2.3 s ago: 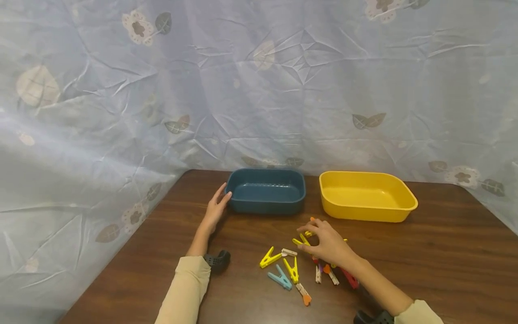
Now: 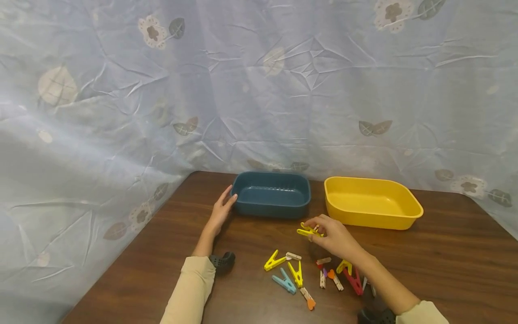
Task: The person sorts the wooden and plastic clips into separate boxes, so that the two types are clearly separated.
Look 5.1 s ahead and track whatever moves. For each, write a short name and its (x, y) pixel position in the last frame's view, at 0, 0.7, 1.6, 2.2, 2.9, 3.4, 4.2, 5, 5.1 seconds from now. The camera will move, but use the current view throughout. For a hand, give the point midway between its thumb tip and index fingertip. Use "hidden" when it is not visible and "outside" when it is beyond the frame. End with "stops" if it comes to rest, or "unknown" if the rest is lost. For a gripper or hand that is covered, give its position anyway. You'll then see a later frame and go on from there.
yellow plastic clip: (308, 231) (303, 210) (293, 193) (288, 196) (287, 197) (287, 198) (286, 204) stops
right hand: (306, 231) (302, 210) (292, 193) (287, 197) (286, 199) (286, 198) (287, 198) (307, 212) (310, 220)

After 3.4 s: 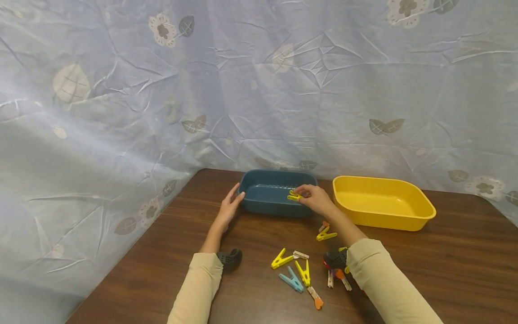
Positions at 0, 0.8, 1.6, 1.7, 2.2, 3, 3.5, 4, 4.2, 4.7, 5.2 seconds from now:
yellow plastic clip: (326, 235) (326, 235) (326, 235) (326, 235) (325, 236) (325, 227) (317, 217) (310, 207) (307, 205) (302, 196) (297, 189)
right hand: (294, 197) (294, 197) (315, 211) (318, 219) (324, 234) (326, 227) (318, 218) (311, 209) (308, 207) (303, 197) (297, 191)

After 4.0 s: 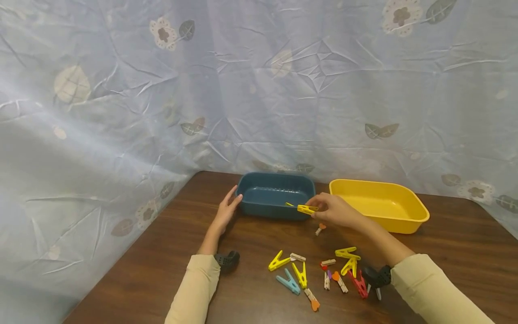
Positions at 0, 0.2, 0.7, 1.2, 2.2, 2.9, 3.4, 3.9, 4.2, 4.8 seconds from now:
yellow plastic clip: (307, 210) (304, 208) (299, 198) (294, 191) (292, 194) (291, 194) (292, 194) (294, 202) stops
right hand: (308, 211) (305, 209) (300, 199) (294, 193) (292, 196) (292, 197) (292, 195) (292, 195) (290, 195) (275, 237)

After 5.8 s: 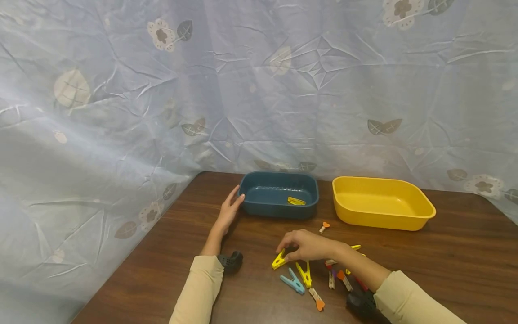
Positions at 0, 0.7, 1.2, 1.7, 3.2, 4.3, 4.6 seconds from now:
yellow plastic clip: (280, 260) (279, 255) (281, 242) (286, 228) (295, 191) stops
right hand: (280, 256) (281, 252) (284, 240) (288, 227) (297, 191) stops

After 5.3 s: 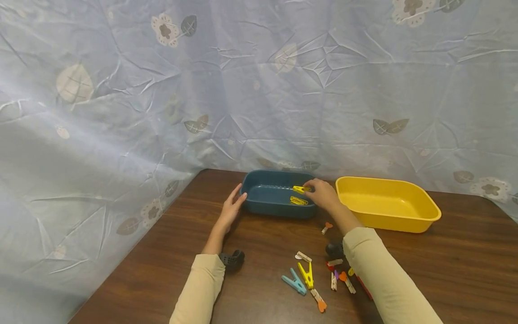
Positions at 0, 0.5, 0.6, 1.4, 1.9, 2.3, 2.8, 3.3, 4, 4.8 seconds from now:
yellow plastic clip: (307, 274) (307, 274) (307, 274) (307, 274) (307, 274) (307, 274) (307, 270) (308, 270) (307, 264) (307, 238)
right hand: (302, 190) (302, 189) (302, 188) (295, 217) (298, 254) (305, 268) (306, 271) (306, 271) (309, 263) (309, 239)

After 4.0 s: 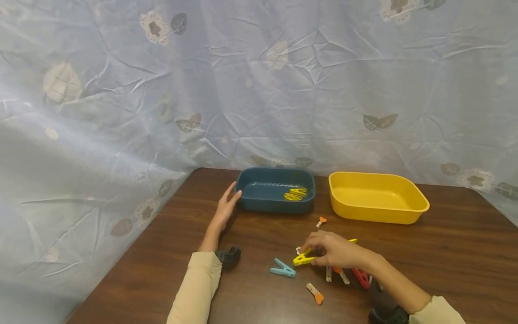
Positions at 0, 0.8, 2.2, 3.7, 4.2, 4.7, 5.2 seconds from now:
yellow plastic clip: (303, 258) (302, 232) (296, 193) (295, 185) (295, 185) (295, 185) (297, 190)
right hand: (304, 257) (304, 233) (299, 195) (296, 186) stops

